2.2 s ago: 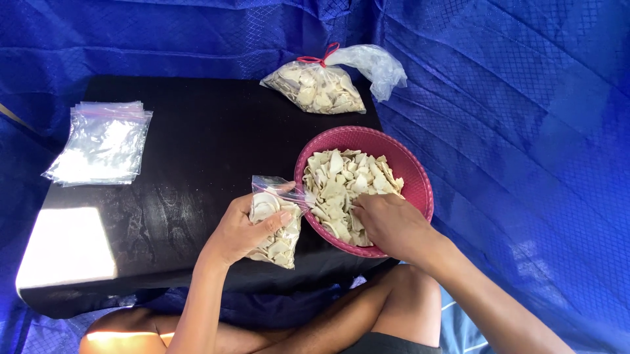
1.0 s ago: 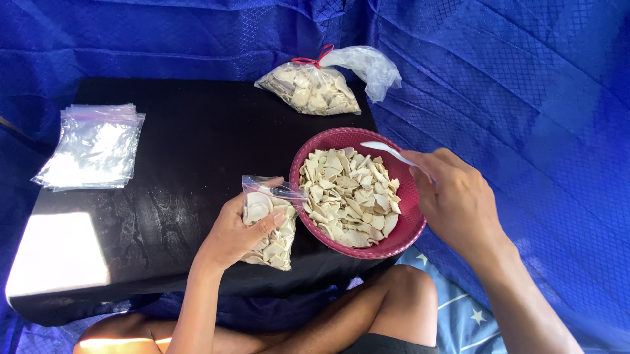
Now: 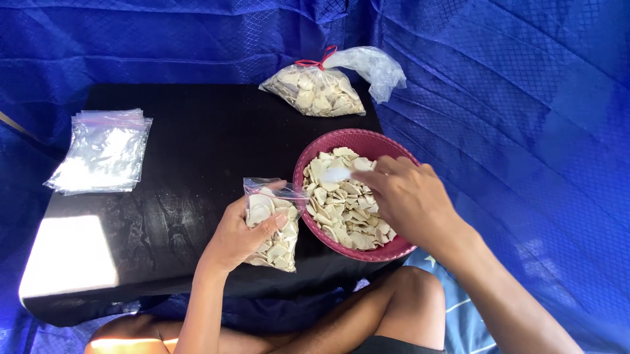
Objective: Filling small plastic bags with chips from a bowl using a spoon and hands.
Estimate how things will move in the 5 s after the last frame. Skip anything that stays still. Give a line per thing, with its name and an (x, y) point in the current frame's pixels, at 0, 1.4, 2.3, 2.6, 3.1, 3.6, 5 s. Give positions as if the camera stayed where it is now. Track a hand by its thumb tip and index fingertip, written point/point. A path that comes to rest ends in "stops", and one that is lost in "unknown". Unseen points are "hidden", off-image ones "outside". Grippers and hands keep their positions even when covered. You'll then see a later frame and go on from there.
white plastic spoon: (348, 174) (380, 224) stops
small zip bag full of chips: (272, 226) (200, 205) (216, 209) (216, 210) (216, 212) (229, 197) (218, 199)
left hand: (286, 224)/(284, 193) (198, 196)/(202, 175) (216, 160)/(187, 185) (233, 154)/(205, 165) (237, 163)/(224, 172) (225, 193)/(221, 169) (244, 159)/(213, 164)
right hand: (378, 187)/(358, 182) (219, 249)/(233, 177) (221, 234)/(220, 206) (219, 237)/(221, 210) (219, 239)/(221, 213) (221, 229)/(229, 206) (228, 229)/(229, 197)

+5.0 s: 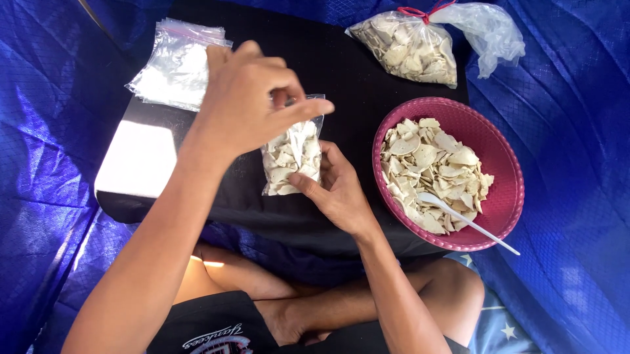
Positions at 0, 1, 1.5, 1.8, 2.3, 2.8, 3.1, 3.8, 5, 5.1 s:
small zip bag full of chips: (292, 148) (291, 150) (291, 148) (291, 152) (315, 128) (337, 46) (343, 52) (349, 60) (340, 55) (340, 55)
small clear zip bag: (181, 65) (181, 65) (181, 65) (181, 65) (181, 65) (181, 65) (181, 65) (181, 65) (181, 65) (185, 51)
left hand: (333, 111)/(297, 109) (321, 102)/(303, 108) (310, 60)/(296, 102) (298, 56)/(301, 90) (311, 142)/(310, 124) (336, 52)/(322, 52) (342, 56)/(324, 54) (340, 61)/(324, 50) (202, 42)/(205, 47) (188, 28)/(194, 34)
right hand: (294, 181)/(301, 148) (290, 183)/(299, 149) (295, 182)/(301, 151) (298, 186)/(303, 154) (314, 158)/(328, 131) (332, 94)/(359, 65) (337, 90)/(359, 70) (342, 91)/(370, 71) (243, 90)/(223, 61) (235, 89)/(222, 75)

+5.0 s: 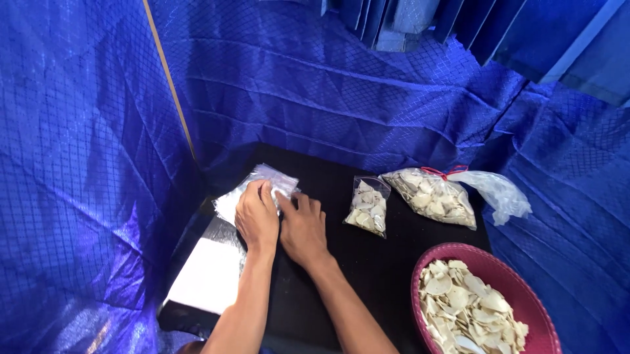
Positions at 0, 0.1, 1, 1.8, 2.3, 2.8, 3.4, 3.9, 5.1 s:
small clear zip bag: (258, 196) (258, 193) (340, 227) (343, 236) (336, 248) (336, 250) (339, 251) (334, 249) (296, 225)
left hand: (267, 185)/(268, 188) (263, 179)/(265, 182) (326, 234)/(328, 233) (318, 249)/(326, 255) (324, 260)/(330, 249) (322, 251)/(326, 248) (328, 252)/(331, 251) (323, 252)/(328, 251) (273, 224)/(276, 214)
right hand: (289, 219)/(277, 197) (283, 218)/(273, 205) (363, 216)/(370, 212) (364, 216)/(365, 209) (340, 230)/(335, 217) (337, 235)/(329, 222) (333, 238)/(324, 228) (339, 236)/(328, 222) (320, 244)/(340, 204)

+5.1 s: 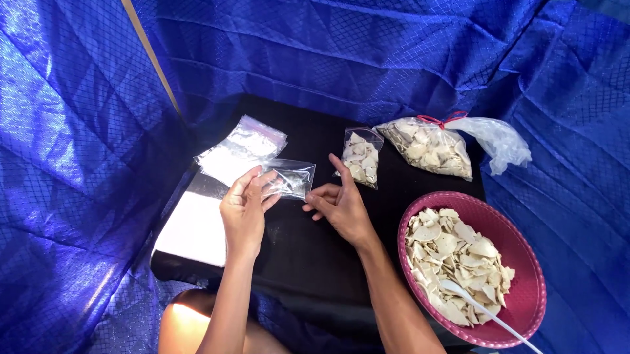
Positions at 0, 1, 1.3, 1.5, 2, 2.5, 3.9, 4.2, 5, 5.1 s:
small clear zip bag: (283, 180) (311, 221) (313, 229) (314, 216) (314, 204) (327, 220) (325, 240) (306, 235) (312, 221) (330, 223)
left hand: (256, 178)/(261, 168) (282, 197)/(283, 182) (292, 214)/(290, 209) (278, 194)/(303, 207) (316, 229)/(303, 210) (318, 247)/(319, 240) (329, 277)/(320, 193) (329, 289)/(347, 234) (326, 239)/(339, 202) (336, 242)/(353, 205)
right hand: (311, 200)/(333, 157) (328, 190)/(334, 156) (324, 196)/(325, 160) (323, 188)/(326, 157) (320, 217)/(335, 196) (332, 245)/(321, 236) (316, 253)/(331, 218) (318, 255)/(319, 245) (350, 273)/(351, 244) (375, 291)/(373, 262)

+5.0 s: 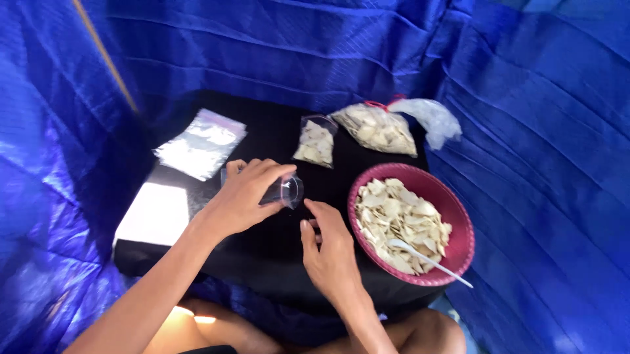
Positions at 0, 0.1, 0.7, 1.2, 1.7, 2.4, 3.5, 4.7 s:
white plastic spoon: (425, 259) (425, 259) (422, 224) (384, 206) (393, 213) (390, 205) (383, 200) (421, 202)
small clear zip bag: (271, 188) (286, 189) (305, 190) stops
left hand: (285, 204)/(293, 169) (293, 206)/(305, 171) (325, 212)/(320, 169) (327, 218)/(318, 167) stops
right hand: (305, 228)/(305, 203) (324, 234)/(321, 212) (442, 236)/(438, 234) (395, 209)/(392, 216) (409, 217)/(403, 220) (408, 212)/(394, 214) (396, 207)/(393, 212) (435, 211)/(441, 217)

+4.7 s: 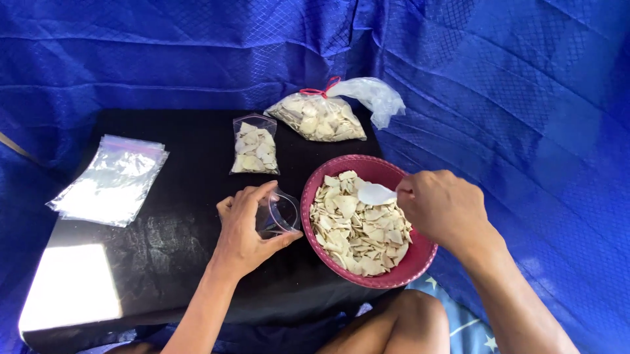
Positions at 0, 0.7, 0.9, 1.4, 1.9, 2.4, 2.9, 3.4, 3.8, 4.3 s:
white plastic spoon: (390, 195) (366, 206) (355, 203) (317, 195) (373, 215) (373, 215) (373, 215) (345, 210) (359, 205) (371, 199)
small clear zip bag: (273, 213) (273, 213) (276, 214) (274, 212) (261, 204) (211, 212) (261, 242) (280, 226) (276, 216) (275, 216)
left hand: (301, 237)/(276, 181) (301, 236)/(277, 181) (303, 237)/(277, 181) (306, 234)/(276, 178) (296, 219)/(252, 167) (199, 236)/(202, 206) (209, 226)/(218, 207) (228, 211)/(243, 201) (232, 195)/(246, 189) (231, 200)/(232, 183)
right hand: (406, 200)/(412, 204) (382, 208)/(374, 209) (368, 206)/(362, 207) (336, 201)/(331, 194) (284, 223)/(279, 202) (252, 218)/(248, 214) (305, 229)/(291, 235) (350, 211)/(339, 197) (382, 215)/(375, 211) (388, 200)/(384, 200)

